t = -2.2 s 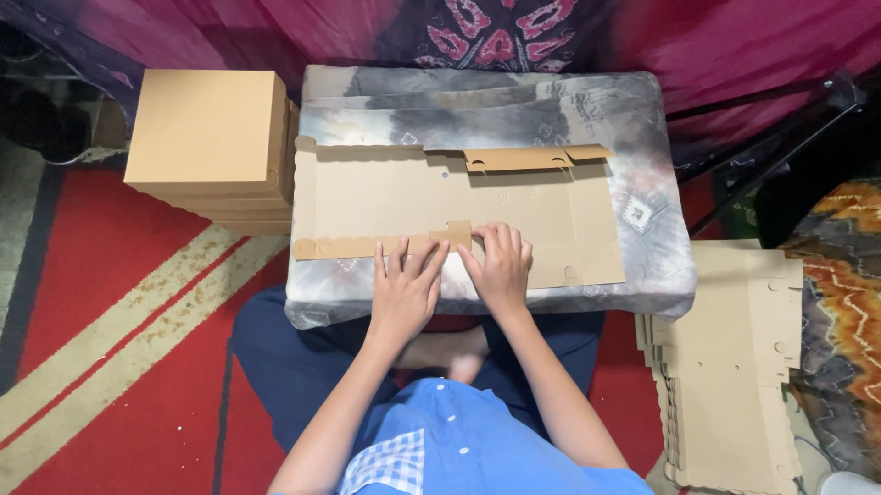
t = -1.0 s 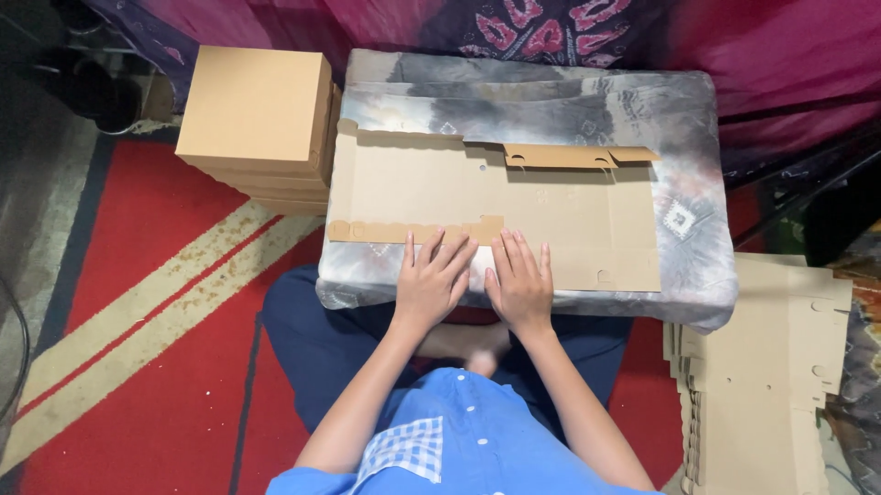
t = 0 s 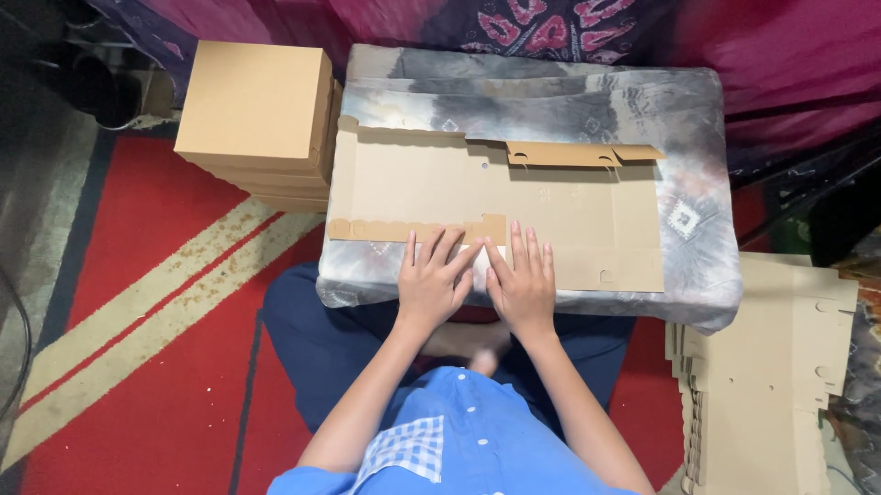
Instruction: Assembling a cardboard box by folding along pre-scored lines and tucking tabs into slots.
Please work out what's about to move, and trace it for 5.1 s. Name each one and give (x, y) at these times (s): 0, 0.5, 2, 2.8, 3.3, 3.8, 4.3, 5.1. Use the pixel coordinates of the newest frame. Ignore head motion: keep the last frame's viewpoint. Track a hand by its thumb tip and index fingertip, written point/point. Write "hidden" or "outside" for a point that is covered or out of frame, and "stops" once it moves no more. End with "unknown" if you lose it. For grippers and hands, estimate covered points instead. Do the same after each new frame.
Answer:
left hand: (470, 269)/(480, 242) (466, 264)/(467, 239) (464, 266)/(469, 238) (522, 291)/(512, 234) (518, 272)/(526, 228) (524, 277)/(536, 240) (535, 282)/(542, 241) (522, 275)/(533, 242)
right hand: (490, 267)/(487, 239) (490, 267)/(502, 237) (539, 298)/(544, 255) (585, 285)/(591, 262) (582, 240)/(584, 222) (551, 275)/(555, 241) (555, 274)/(570, 240) (580, 275)/(588, 243)

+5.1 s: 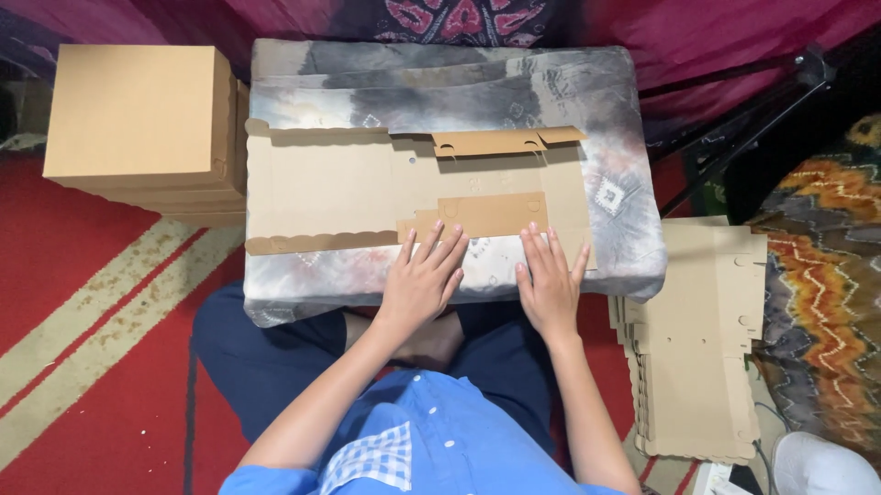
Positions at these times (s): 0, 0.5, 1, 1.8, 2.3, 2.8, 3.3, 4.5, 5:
brown die-cut cardboard box blank: (418, 184) (418, 184) (427, 173) (426, 153) stops
left hand: (461, 270)/(468, 235) (458, 263)/(463, 236) (462, 255)/(460, 220) (441, 230)/(433, 206) (523, 273)/(523, 228) (528, 273)/(537, 240) (519, 273)/(526, 241) (469, 220)/(467, 187) (480, 232)/(473, 190)
right hand: (518, 262)/(521, 231) (517, 256)/(519, 231) (538, 257)/(544, 229) (544, 290)/(534, 251) (555, 250)/(591, 235) (542, 263)/(545, 237) (543, 278)/(554, 247) (548, 251)/(567, 225) (546, 256)/(572, 222)

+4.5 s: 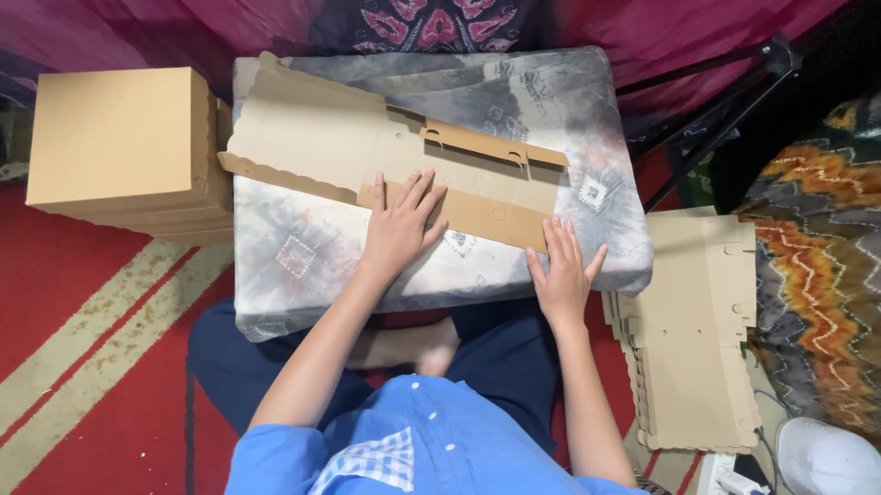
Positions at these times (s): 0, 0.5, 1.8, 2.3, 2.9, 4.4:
brown die-cut cardboard box blank: (399, 161) (401, 157) (397, 177) (390, 176) (383, 181) (384, 189)
left hand: (448, 223)/(444, 191) (459, 234)/(450, 193) (456, 247)/(460, 247) (482, 261)/(481, 264) (474, 264)/(471, 268) (470, 256)/(461, 257)
right hand: (528, 249)/(544, 222) (526, 253)/(549, 219) (509, 263)/(503, 253) (509, 195)/(520, 155) (503, 188)/(514, 181) (499, 253)/(498, 237)

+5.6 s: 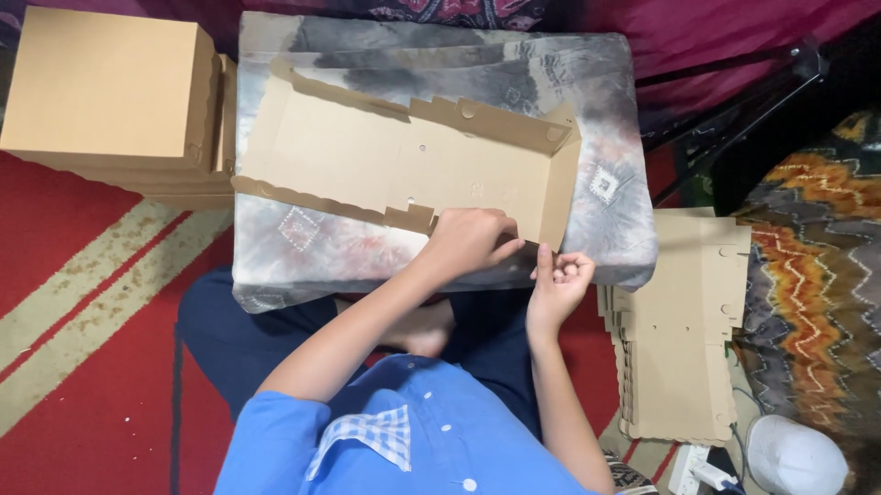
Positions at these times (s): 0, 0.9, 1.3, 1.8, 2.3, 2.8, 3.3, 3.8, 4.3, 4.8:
brown die-cut cardboard box blank: (417, 172) (422, 165) (421, 165) (423, 166) (424, 168) (423, 167) (422, 169) (436, 175) (449, 174) (469, 162)
left hand: (516, 244)/(507, 242) (532, 235)/(534, 242) (532, 237)/(533, 243) (534, 245)/(534, 245) (536, 239)/(547, 241) (532, 238)/(543, 245) (525, 247)/(543, 251) (417, 235)/(415, 213) (436, 236)/(434, 232) (493, 216)/(489, 219)
right hand: (546, 245)/(564, 256) (544, 251)/(537, 262) (541, 249)/(534, 259) (539, 251)/(536, 260) (555, 251)/(545, 251) (557, 248)/(542, 257) (558, 243)/(548, 257) (582, 228)/(591, 237) (511, 222)/(520, 248) (513, 235)/(511, 241)

